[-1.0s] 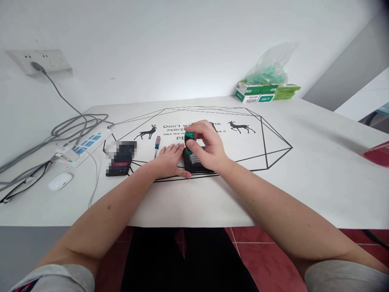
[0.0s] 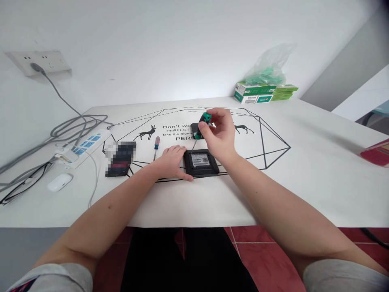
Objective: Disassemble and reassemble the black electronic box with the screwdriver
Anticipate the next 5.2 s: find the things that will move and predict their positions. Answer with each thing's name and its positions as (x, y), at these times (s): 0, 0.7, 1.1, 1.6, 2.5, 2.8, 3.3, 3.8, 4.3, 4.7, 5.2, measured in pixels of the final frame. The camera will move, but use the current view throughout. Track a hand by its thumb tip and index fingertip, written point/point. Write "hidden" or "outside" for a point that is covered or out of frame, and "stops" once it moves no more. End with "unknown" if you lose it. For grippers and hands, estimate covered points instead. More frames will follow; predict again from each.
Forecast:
green and black screwdriver: (202, 127) (197, 132) stops
right hand: (199, 124)/(205, 114) (190, 132)/(197, 121) (195, 127)/(196, 122) (195, 127)/(194, 120) (191, 130)/(192, 120) (198, 125)/(194, 120) (200, 123)/(199, 122) (196, 126)/(196, 121) (193, 128)/(197, 121) (192, 129)/(197, 122) (190, 130)/(194, 122)

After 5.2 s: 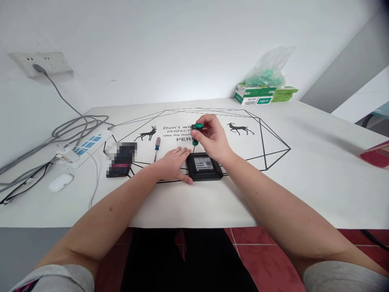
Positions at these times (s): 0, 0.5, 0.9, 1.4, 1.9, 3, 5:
green and black screwdriver: (196, 135) (196, 135) (198, 133) (227, 148) (227, 144) stops
black electronic box: (204, 165) (204, 166) (204, 166) (206, 166) (193, 159) (180, 143) (182, 133)
left hand: (196, 185)/(191, 151) (195, 184)/(191, 150) (194, 184)/(190, 150) (205, 183)/(204, 155) (190, 173)/(190, 148) (179, 153)/(176, 137) (171, 149)/(168, 143)
right hand: (191, 132)/(195, 123) (190, 133)/(196, 124) (188, 135)/(196, 126) (220, 142)/(220, 140) (188, 146)/(197, 148) (184, 151)/(184, 145) (191, 129)/(198, 133)

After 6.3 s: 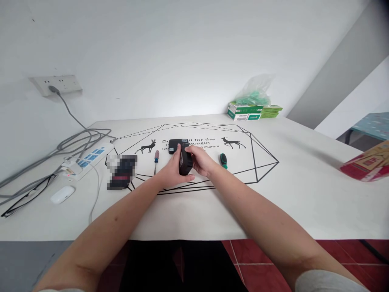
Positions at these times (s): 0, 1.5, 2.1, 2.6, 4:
green and black screwdriver: (223, 161) (198, 142) (195, 145) (198, 146) (200, 145)
black electronic box: (185, 161) (190, 172) stops
left hand: (194, 179)/(182, 145) (195, 185)/(191, 160) (193, 192)/(187, 159) (189, 191)/(181, 157) (192, 189)/(179, 156)
right hand: (186, 150)/(190, 153) (193, 140)/(197, 131) (189, 146)/(192, 137) (196, 140)/(194, 137) (206, 139)/(197, 136)

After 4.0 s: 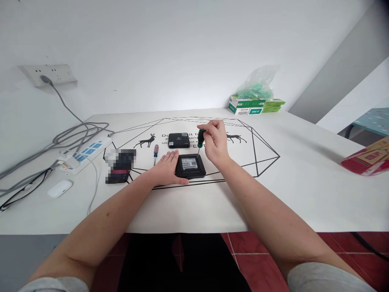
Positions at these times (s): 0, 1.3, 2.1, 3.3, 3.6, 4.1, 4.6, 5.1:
right hand: (207, 132)/(197, 129) (193, 135)/(201, 128) (198, 134)/(199, 128) (197, 135)/(197, 125) (196, 136)/(200, 123) (197, 135)/(202, 122) (197, 135)/(196, 127) (201, 132)/(196, 127)

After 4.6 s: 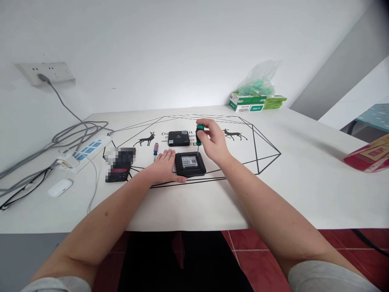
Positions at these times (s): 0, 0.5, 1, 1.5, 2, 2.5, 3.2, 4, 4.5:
green and black screwdriver: (199, 135) (199, 136) (201, 135) (201, 133) (204, 130) (197, 132) (198, 132) (190, 138) (189, 140)
black electronic box: (190, 164) (190, 163) (190, 164) (190, 164) (190, 163) (191, 164) (190, 164) (197, 168) (197, 169)
left hand: (189, 181)/(175, 150) (189, 181)/(176, 150) (189, 181)/(175, 151) (188, 181)/(175, 151) (187, 178)/(175, 151) (176, 154)/(176, 156) (181, 164)/(180, 153) (193, 187)/(186, 154) (193, 187)/(187, 154)
right hand: (197, 133)/(196, 125) (201, 129)/(196, 124) (200, 131)/(196, 122) (198, 133)/(199, 120) (199, 128)/(206, 118) (194, 131)/(201, 122) (194, 131)/(200, 121) (187, 138)/(186, 125) (193, 136)/(185, 130)

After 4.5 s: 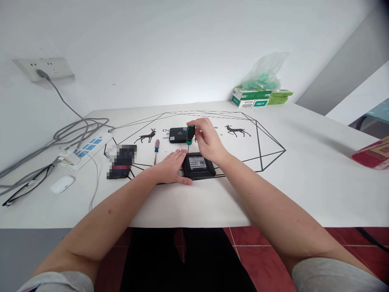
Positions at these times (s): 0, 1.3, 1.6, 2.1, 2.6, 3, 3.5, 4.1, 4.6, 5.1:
right hand: (195, 132)/(186, 126) (189, 135)/(189, 122) (197, 132)/(184, 125) (187, 136)/(191, 124) (190, 134)/(193, 121) (191, 135)/(189, 122) (193, 134)/(186, 124) (190, 135)/(190, 122) (191, 135)/(188, 121) (190, 135)/(189, 119)

